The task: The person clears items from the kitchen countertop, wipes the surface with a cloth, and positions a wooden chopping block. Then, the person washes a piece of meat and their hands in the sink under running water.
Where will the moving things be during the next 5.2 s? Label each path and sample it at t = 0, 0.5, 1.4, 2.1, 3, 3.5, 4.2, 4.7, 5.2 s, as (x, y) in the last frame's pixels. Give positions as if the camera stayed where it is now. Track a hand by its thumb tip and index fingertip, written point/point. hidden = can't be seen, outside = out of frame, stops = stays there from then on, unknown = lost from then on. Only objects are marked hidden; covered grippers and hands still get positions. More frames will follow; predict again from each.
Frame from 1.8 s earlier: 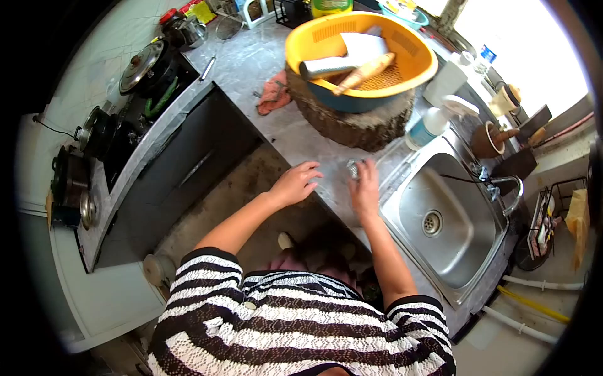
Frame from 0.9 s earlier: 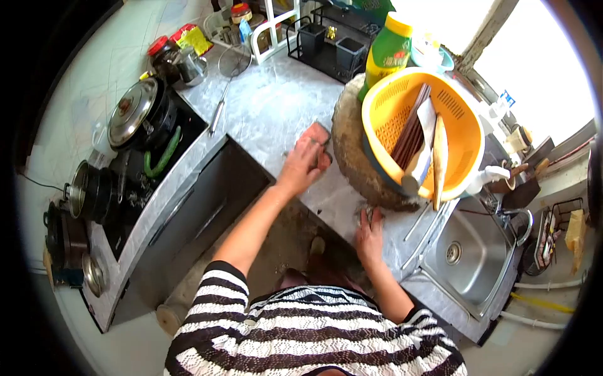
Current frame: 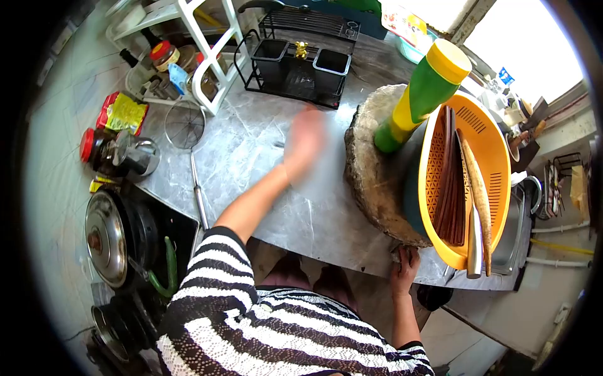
pink cleaning cloth: (306, 127) (325, 184) (295, 167) (290, 177) stops
silver mesh scrubber: (400, 253) (359, 240) hidden (336, 205) stops
green bottle with yellow cap: (421, 97) (421, 97) (421, 97) (421, 97) (421, 97) (425, 101) (267, 100) (184, 100) (220, 121)
left hand: (319, 140)/(320, 130) (329, 210)/(337, 193) (296, 184)/(302, 179) (374, 169)/(372, 161) (439, 199)/(430, 158) (456, 119)/(435, 69) (275, 105)/(260, 72) (180, 109)/(172, 83) (215, 133)/(211, 107)
right hand: (398, 264)/(401, 247) (362, 259)/(357, 242) (333, 213)/(329, 194) (517, 248)/(520, 234) (503, 198)/(504, 182) (517, 202)/(506, 191) (433, 265)/(429, 257) (306, 219)/(303, 201) (288, 185)/(293, 164)

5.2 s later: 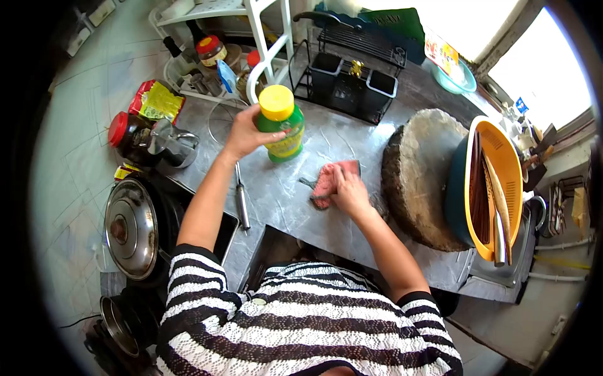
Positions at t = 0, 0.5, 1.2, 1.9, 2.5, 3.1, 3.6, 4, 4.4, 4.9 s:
pink cleaning cloth: (332, 181) (274, 104) (311, 154) (312, 155) (317, 164) (322, 149) (316, 164) (324, 133) (288, 137) (311, 111)
green bottle with yellow cap: (281, 124) (278, 144) (292, 118) (218, 87) (184, 125) (185, 158) stops
left hand: (282, 136)/(278, 110) (284, 145)/(280, 117) (290, 129)/(274, 98) (207, 81)/(198, 70) (178, 121)/(166, 107) (185, 153)/(168, 144) (191, 164)/(167, 153) (257, 168)/(249, 153) (270, 176)/(265, 160) (272, 170)/(268, 155)
right hand: (334, 191)/(340, 171) (284, 119)/(291, 106) (325, 127)/(308, 131) (310, 131)/(309, 141) (313, 145)/(313, 147) (317, 146)/(320, 141) (321, 175)/(316, 162) (327, 123)/(328, 117) (286, 153)/(277, 144) (308, 115)/(306, 105)

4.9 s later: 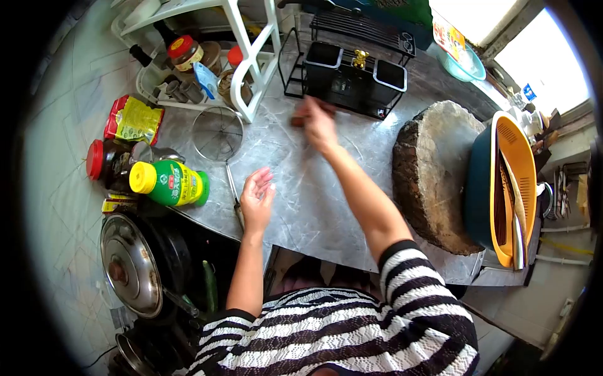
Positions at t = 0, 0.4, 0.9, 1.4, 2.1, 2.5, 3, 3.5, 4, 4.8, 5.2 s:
pink cleaning cloth: (309, 111) (336, 130) (330, 203) (310, 208) (374, 193) (357, 197) (295, 112) (383, 219) (424, 267) (491, 295) (501, 286)
silver mesh scrubber: hidden (392, 213) (395, 220) (299, 186) (274, 179) (262, 186) (263, 169) (289, 172) (362, 197) (444, 251) (444, 251)
left hand: (273, 187)/(266, 170) (275, 189)/(269, 172) (385, 219)/(395, 202) (279, 190)/(268, 180) (275, 196)/(263, 186) (257, 193)/(238, 183) (261, 191)/(245, 182) (301, 192)/(291, 181) (376, 212)/(377, 201) (423, 265)/(427, 251) (466, 272)/(473, 262)
right hand: (306, 117)/(303, 104) (331, 145)/(332, 129) (327, 227)/(323, 211) (316, 219)/(306, 203) (379, 212)/(382, 193) (367, 199)/(368, 186) (270, 129)/(269, 118) (366, 231)/(371, 215) (410, 278)/(416, 268) (485, 298)/(489, 292) (498, 287)/(499, 280)

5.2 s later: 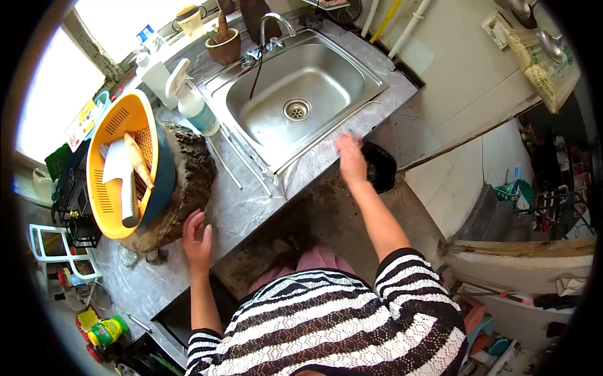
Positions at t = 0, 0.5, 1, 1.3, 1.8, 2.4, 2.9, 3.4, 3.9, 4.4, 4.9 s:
pink cleaning cloth: (349, 143) (390, 108) (405, 95) (400, 112) (233, 103) (217, 112) (322, 72) (400, 73) (399, 74) (392, 92) (221, 89)
white spray bottle with blue label: (193, 103) (193, 103) (193, 103) (193, 103) (193, 103) (187, 113) (305, 50) (400, 53) stops
left hand: (208, 227)/(200, 215) (244, 168)/(241, 154) (286, 137)/(280, 124) (265, 158)/(255, 146) (255, 193)/(239, 184) (243, 230)/(226, 229) (240, 198)/(223, 191) (249, 164)/(234, 155) (246, 169)/(231, 163) (212, 201)/(194, 197) (142, 228)/(141, 225)
right hand: (343, 150)/(338, 142) (385, 112)/(386, 104) (401, 97)/(402, 90) (398, 110)/(393, 103) (218, 99)/(212, 85) (197, 119)/(184, 109) (306, 62)/(303, 57) (394, 55)/(405, 47) (394, 57)/(404, 46) (398, 71)/(394, 74) (210, 69)/(205, 69)

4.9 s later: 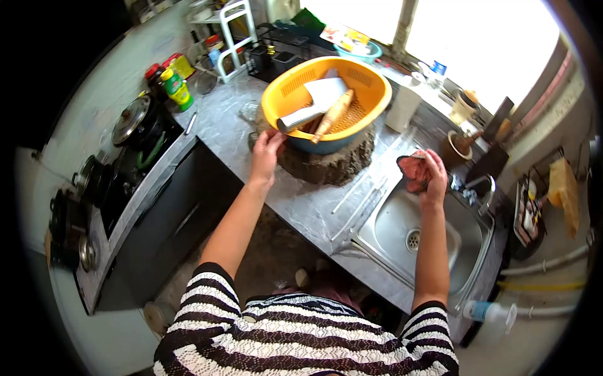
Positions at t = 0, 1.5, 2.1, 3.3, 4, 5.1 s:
pink cleaning cloth: (414, 172) (243, 180) (124, 274) (88, 285) (89, 281) (242, 317)
yellow and teal colander basin with utensils: (326, 102) (194, 184) (112, 296) (74, 291) (78, 275) (78, 275)
left hand: (280, 133)/(282, 131) (144, 237)/(144, 230) (118, 331)/(117, 329) (81, 314)/(81, 313) (71, 321)/(71, 319) (169, 267)/(172, 261)
right hand: (428, 156)/(427, 149) (224, 154)/(223, 144) (112, 267)/(111, 261) (82, 280)/(81, 273) (83, 271)/(86, 270) (255, 323)/(251, 313)

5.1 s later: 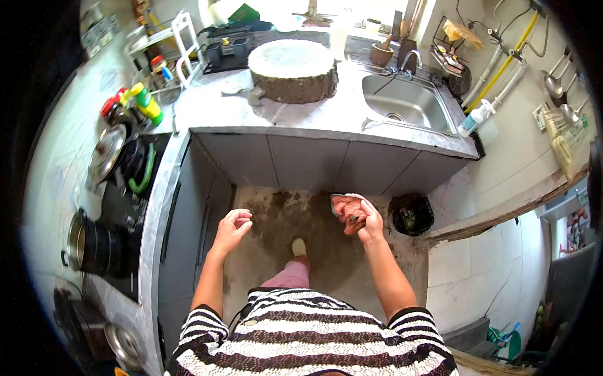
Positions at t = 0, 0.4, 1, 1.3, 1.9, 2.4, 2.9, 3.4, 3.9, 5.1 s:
pink cleaning cloth: (349, 212) (373, 127) (339, 73) (343, 91) (334, 116) (339, 110) (337, 62) (329, 60) (327, 63) (294, 50)
round wooden chopping block: (293, 70) (293, 70) (293, 70) (293, 70) (293, 70) (293, 70) (293, 70) (297, 65) (295, 65) (301, 45)
left hand: (250, 223)/(249, 215) (301, 133)/(301, 127) (295, 111)/(293, 109) (302, 113)/(300, 111) (294, 128)/(291, 125) (297, 106)/(295, 105) (277, 71)/(272, 67) (261, 70)/(251, 68) (251, 70)/(244, 72) (305, 34)/(299, 28)
right hand: (363, 202)/(354, 198) (386, 116)/(378, 112) (342, 75)/(341, 71) (343, 96)/(338, 93) (336, 121)/(329, 113) (340, 119)/(333, 114) (342, 58)/(339, 56) (332, 62)/(329, 63) (329, 60)/(328, 64) (296, 56)/(291, 54)

